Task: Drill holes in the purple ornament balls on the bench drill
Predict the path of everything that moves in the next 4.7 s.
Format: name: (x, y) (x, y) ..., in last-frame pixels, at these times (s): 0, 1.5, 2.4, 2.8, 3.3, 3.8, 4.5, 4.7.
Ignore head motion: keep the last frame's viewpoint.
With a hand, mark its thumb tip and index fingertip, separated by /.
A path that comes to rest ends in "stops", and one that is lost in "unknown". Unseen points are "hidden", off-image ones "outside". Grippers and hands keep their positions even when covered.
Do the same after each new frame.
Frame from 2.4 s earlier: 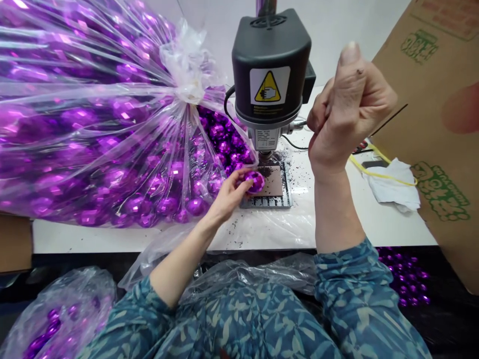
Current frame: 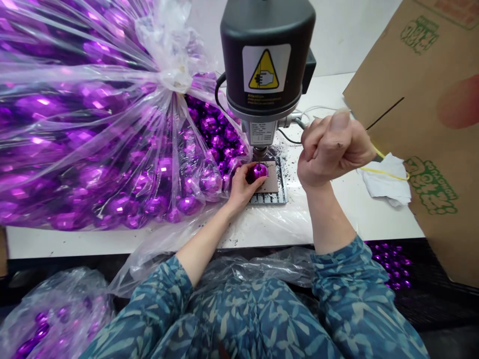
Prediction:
metal drill feed lever: (299, 122) (299, 115) (304, 116) (307, 116) (306, 116) (305, 117) (297, 122) (298, 124)
purple ornament ball: hidden hidden (250, 176) (254, 171) (255, 172) (261, 174) stops
left hand: (265, 177)/(256, 164) (233, 177)/(244, 163) (252, 176)/(245, 167) (259, 176)/(251, 162) (260, 179)/(256, 163) (267, 180)/(258, 165) stops
right hand: (339, 121)/(319, 155) (360, 16)/(342, 95) (376, 12)/(337, 103) (378, 12)/(335, 102) unknown

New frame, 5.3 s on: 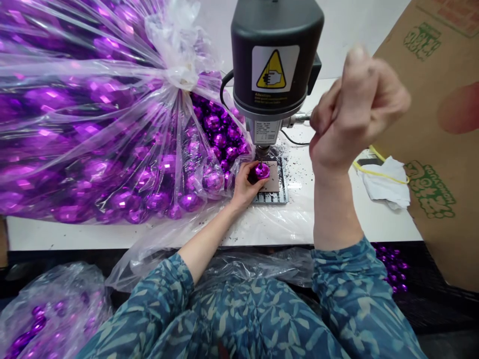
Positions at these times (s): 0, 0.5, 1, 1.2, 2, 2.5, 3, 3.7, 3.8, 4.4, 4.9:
purple ornament ball: (262, 172) (258, 265) hidden hidden hidden hidden hidden hidden hidden hidden hidden
purple ornament ball: hidden hidden hidden hidden (249, 176) (253, 178) (249, 170) (257, 169) (260, 169) (263, 172) (262, 172)
left hand: (270, 178)/(259, 163) (260, 280)/(266, 262) (249, 199)/(256, 200) (230, 154)/(239, 146) (241, 169)/(249, 164) (252, 177)/(246, 166) (254, 170)/(243, 161) (264, 177)/(253, 161) (266, 178)/(255, 162) (268, 180)/(259, 165) (268, 180)/(258, 165)
right hand: (376, 33)/(337, 121) (368, 23)/(352, 80) (365, 11)/(353, 85) (363, 17)/(348, 89) outside/(348, 95) outside/(350, 92) outside/(350, 93) unknown

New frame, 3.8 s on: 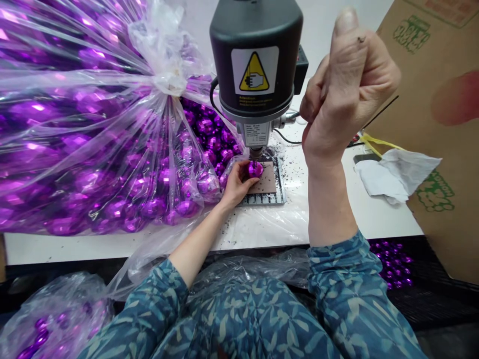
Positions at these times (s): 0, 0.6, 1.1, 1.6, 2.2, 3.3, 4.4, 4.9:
metal drill feed lever: (296, 115) (293, 115) (288, 123) (292, 126) (291, 116) stops
purple ornament ball: (255, 170) (258, 173) (257, 173) (257, 172) (257, 196) hidden hidden hidden
left hand: (262, 178)/(250, 163) (264, 180)/(254, 165) (264, 181)/(254, 166) (264, 181)/(254, 166) (267, 206)/(256, 190) (238, 155)/(239, 152) (248, 176)/(241, 168) (256, 175)/(244, 165)

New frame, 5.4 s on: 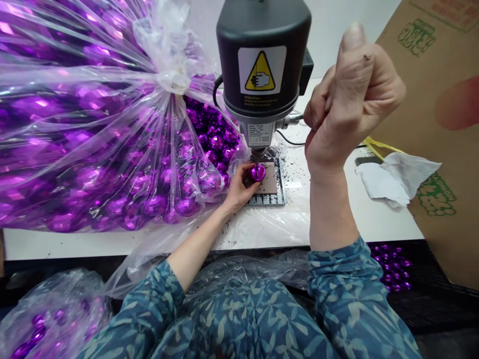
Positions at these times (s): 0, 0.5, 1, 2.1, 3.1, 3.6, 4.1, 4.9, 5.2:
purple ornament ball: (257, 173) (259, 173) (259, 173) (264, 261) hidden hidden hidden hidden hidden
purple ornament ball: hidden hidden hidden hidden hidden (251, 180) (252, 170) (259, 174) (259, 174)
left hand: (263, 183)/(254, 166) (266, 181)/(254, 167) (265, 181)/(254, 168) (270, 280)/(274, 266) (229, 153)/(227, 141) (248, 177)/(240, 173) (256, 174)/(247, 161) (266, 181)/(255, 165) unknown

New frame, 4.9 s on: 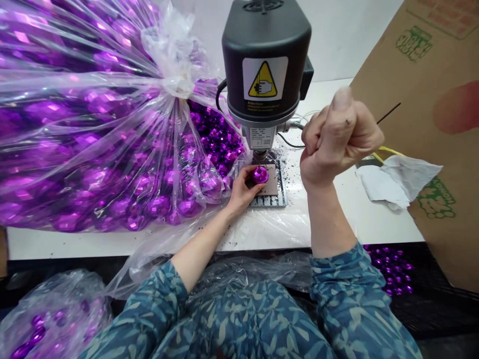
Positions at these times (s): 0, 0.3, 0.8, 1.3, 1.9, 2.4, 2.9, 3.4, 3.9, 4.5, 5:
purple ornament ball: (260, 176) (261, 176) (261, 176) (264, 208) hidden hidden hidden hidden hidden hidden hidden
purple ornament ball: hidden hidden hidden hidden hidden (230, 150) (287, 224) (291, 215) (251, 183) (252, 170) (260, 175)
right hand: (347, 80)/(327, 143) (334, 123)/(320, 159) (313, 145)/(316, 173) (344, 32)/(341, 98) (360, 22)/(335, 103) (357, 19)/(333, 104) (395, 69)/(333, 111) (404, 66)/(330, 116) (356, 26)/(327, 119) (351, 38)/(334, 117) (360, 52)/(335, 118)

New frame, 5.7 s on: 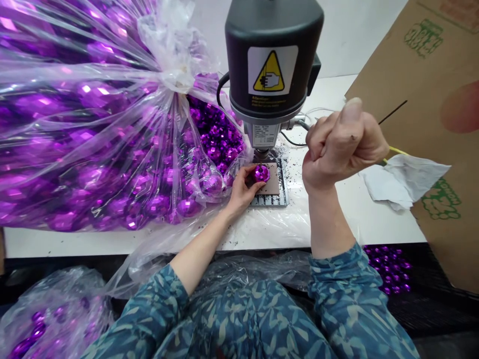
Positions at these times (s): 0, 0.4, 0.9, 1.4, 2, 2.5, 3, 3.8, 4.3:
purple ornament ball: (261, 174) (262, 174) (260, 175) (255, 267) hidden hidden hidden hidden hidden
purple ornament ball: hidden hidden hidden hidden hidden (256, 182) (245, 172) (255, 169) (259, 172)
left hand: (266, 181)/(257, 168) (265, 181)/(257, 167) (265, 181)/(255, 168) (260, 289)/(262, 270) (231, 158)/(236, 148) (245, 177)/(253, 177) (250, 175)/(236, 167) (261, 175)/(247, 165) (265, 180)/(252, 167)
right hand: (353, 104)/(328, 149) (331, 135)/(327, 167) (359, 65)/(330, 131) (367, 40)/(343, 98) (397, 29)/(338, 106) (395, 24)/(340, 104) unknown

